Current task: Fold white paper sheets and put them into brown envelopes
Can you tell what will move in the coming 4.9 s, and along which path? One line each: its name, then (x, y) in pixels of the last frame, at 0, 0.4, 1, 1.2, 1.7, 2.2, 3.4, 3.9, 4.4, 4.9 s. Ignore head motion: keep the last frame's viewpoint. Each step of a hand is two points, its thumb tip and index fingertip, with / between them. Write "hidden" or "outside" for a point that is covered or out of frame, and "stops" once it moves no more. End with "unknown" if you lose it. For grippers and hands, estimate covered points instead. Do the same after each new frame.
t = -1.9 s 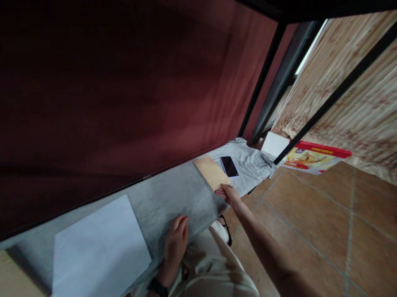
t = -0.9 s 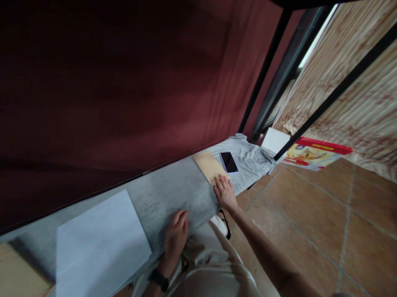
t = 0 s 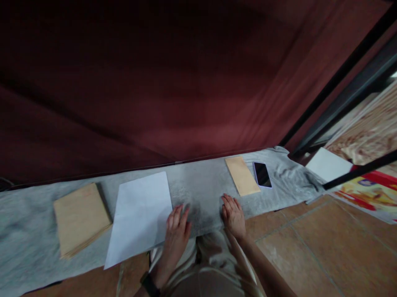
white paper sheet: (141, 214) (141, 214) (141, 214) (141, 214) (141, 214) (139, 215) (202, 194) stops
left hand: (187, 222)/(189, 210) (171, 235)/(163, 219) (172, 231)/(165, 218) (173, 232)/(165, 218) (174, 233)/(166, 218) (174, 235)/(166, 218) (188, 214)/(187, 203) (201, 204)/(200, 191) (197, 197)/(196, 184) (206, 187)/(206, 177)
right hand: (225, 209)/(221, 198) (226, 207)/(222, 198) (188, 208)/(182, 203) (177, 207)/(173, 205) (172, 209)/(167, 202) (169, 204)/(166, 205) (222, 193)/(218, 193) (221, 193)/(220, 185) (202, 196)/(201, 188) (210, 197)/(209, 187)

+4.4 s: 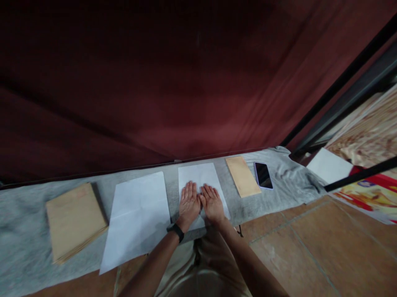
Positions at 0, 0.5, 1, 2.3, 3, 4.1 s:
left hand: (197, 198)/(195, 185) (206, 187)/(205, 177) (202, 177)/(199, 168) (209, 226)/(210, 209) (204, 223)/(204, 207) (197, 201)/(191, 189)
right hand: (202, 198)/(201, 189) (210, 198)/(209, 188) (209, 198)/(210, 187) (211, 194)/(211, 185) (206, 204)/(205, 194) (205, 195)/(205, 185)

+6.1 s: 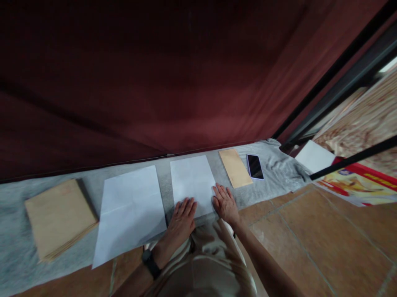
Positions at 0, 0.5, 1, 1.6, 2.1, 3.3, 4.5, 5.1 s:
left hand: (190, 219)/(198, 205) (183, 222)/(195, 212) (178, 222)/(182, 215) (176, 201)/(176, 205) (174, 189)/(174, 193) (175, 182)/(173, 185) (175, 181)/(172, 182) (175, 181)/(172, 181)
right hand: (214, 199)/(213, 188) (226, 207)/(215, 199) (218, 208)/(212, 206) (216, 192)/(216, 198) (213, 183)/(214, 188) (211, 177)/(214, 181) (212, 176)/(213, 171) (191, 184)/(190, 175)

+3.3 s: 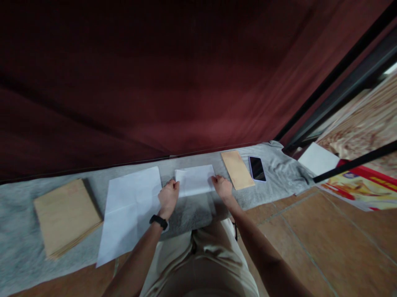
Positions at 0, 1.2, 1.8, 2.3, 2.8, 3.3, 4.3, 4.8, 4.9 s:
left hand: (177, 183)/(175, 186) (178, 182)/(174, 183) (178, 182)/(174, 182) (190, 180)/(188, 174) (193, 185)/(194, 174) (192, 181)/(188, 172) (196, 179)/(191, 170) (190, 182)/(184, 173) (189, 182)/(184, 173)
right hand: (213, 179)/(216, 182) (214, 177)/(216, 172) (193, 185)/(193, 177) (194, 187)/(193, 177) (195, 174)/(193, 169) (198, 179)/(199, 170) (206, 179)/(207, 170) (201, 176)/(203, 168) (195, 177)/(196, 169)

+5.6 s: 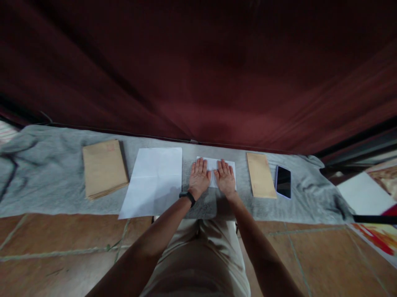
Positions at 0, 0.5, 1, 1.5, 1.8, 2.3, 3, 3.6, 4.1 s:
right hand: (216, 172)/(218, 163) (227, 174)/(231, 164) (228, 176)/(231, 166) (217, 176)/(220, 167) (221, 176)/(222, 167) (221, 176)/(222, 167) (219, 172)/(220, 164) (220, 171)/(223, 163) (223, 171)/(226, 163)

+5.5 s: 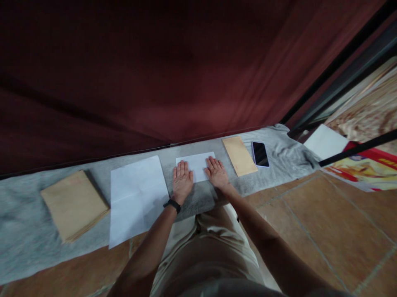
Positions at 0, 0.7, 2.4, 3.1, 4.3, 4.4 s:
white paper sheet: (197, 167) (196, 168) (198, 177) stops
right hand: (206, 170)/(207, 160) (208, 174)/(208, 163) (201, 178)/(198, 170) (201, 177)/(200, 167) (195, 174)/(194, 165) (196, 174)/(195, 166)

